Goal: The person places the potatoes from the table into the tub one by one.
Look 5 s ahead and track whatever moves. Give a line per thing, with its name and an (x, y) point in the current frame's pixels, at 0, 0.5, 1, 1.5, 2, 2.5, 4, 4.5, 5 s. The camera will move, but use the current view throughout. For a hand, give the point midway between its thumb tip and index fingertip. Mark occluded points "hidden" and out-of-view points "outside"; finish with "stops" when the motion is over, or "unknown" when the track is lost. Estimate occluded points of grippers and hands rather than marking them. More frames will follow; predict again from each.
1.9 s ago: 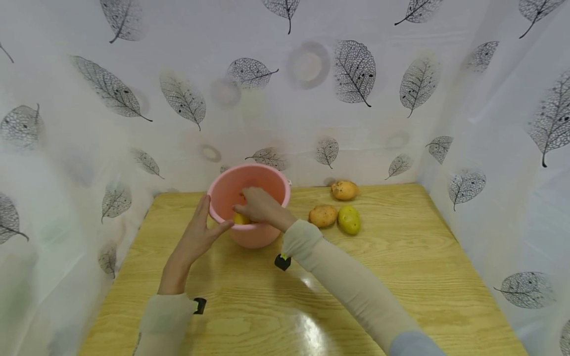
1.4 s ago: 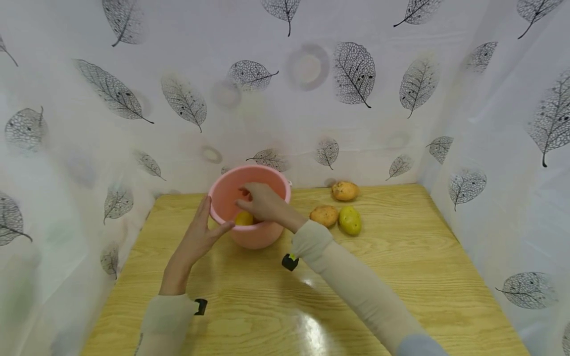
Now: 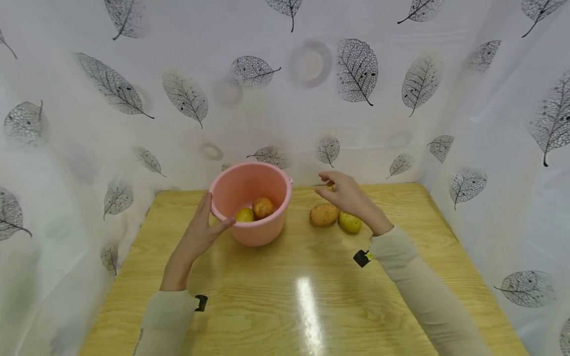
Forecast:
yellow-green potato: (350, 221) (350, 221) (350, 221) (350, 221) (350, 221) (350, 219) (349, 215) (351, 215) (359, 207)
right hand: (316, 182) (351, 182) (377, 186) (377, 195) (365, 211) (357, 219) (348, 221) (350, 221) (358, 213)

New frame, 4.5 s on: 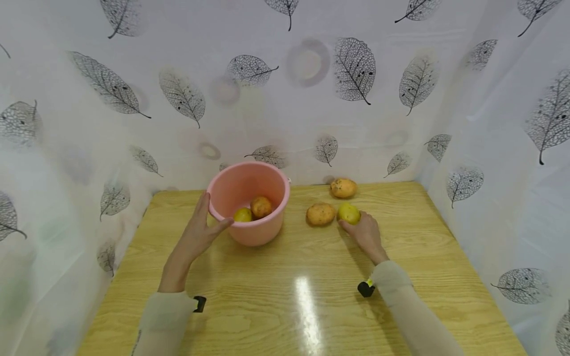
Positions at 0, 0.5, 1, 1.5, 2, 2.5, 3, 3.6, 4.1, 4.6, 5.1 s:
yellow-green potato: (349, 215) (357, 206) (366, 187) (377, 163) (376, 162) (358, 166) (328, 166) (292, 167) (265, 172) (248, 178) (244, 186)
right hand: (348, 220) (356, 213) (365, 193) (375, 170) (374, 169) (355, 174) (325, 174) (290, 176) (263, 182) (242, 181) (244, 197)

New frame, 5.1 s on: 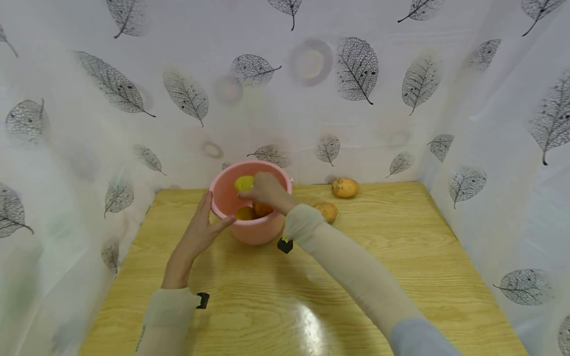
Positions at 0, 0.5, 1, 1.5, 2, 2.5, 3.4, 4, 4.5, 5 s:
yellow-green potato: (247, 185) (248, 198) (251, 202) stops
right hand: (246, 195) (246, 195) (247, 189) (257, 173) (274, 169) (297, 167) (329, 167) (328, 184) (329, 198) (328, 208)

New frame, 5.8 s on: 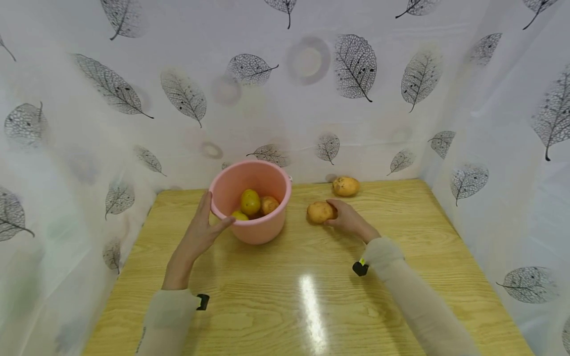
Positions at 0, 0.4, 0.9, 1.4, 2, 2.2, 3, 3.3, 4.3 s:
brown potato: (322, 212) (319, 210) (319, 208) (320, 207) (324, 203) (325, 198) (336, 173) (339, 167) (320, 167)
right hand: (326, 211) (323, 211) (321, 212) (321, 211) (325, 206) (327, 200) (338, 176) (341, 170) (322, 168)

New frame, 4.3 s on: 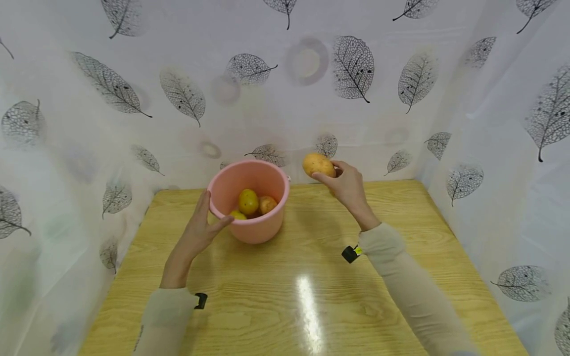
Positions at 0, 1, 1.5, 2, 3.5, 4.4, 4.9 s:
brown potato: (318, 166) (272, 172) (252, 182) (239, 187) (256, 211) stops
right hand: (320, 168) (273, 175) (250, 186) (238, 191) (257, 178) (315, 164) (342, 161)

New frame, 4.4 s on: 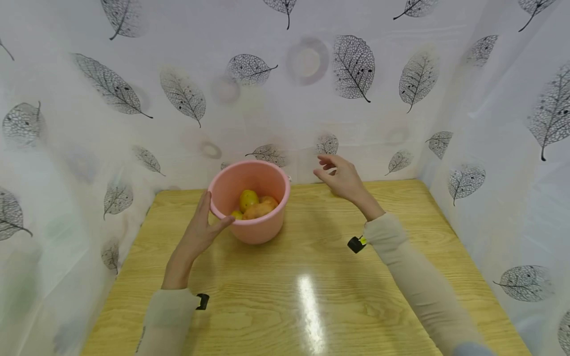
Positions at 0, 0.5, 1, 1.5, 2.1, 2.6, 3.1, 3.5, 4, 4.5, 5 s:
right hand: (315, 164) (343, 161) (358, 163) (353, 172) (349, 183) (348, 186) (346, 184) (344, 183) (344, 184) (345, 185) (351, 182)

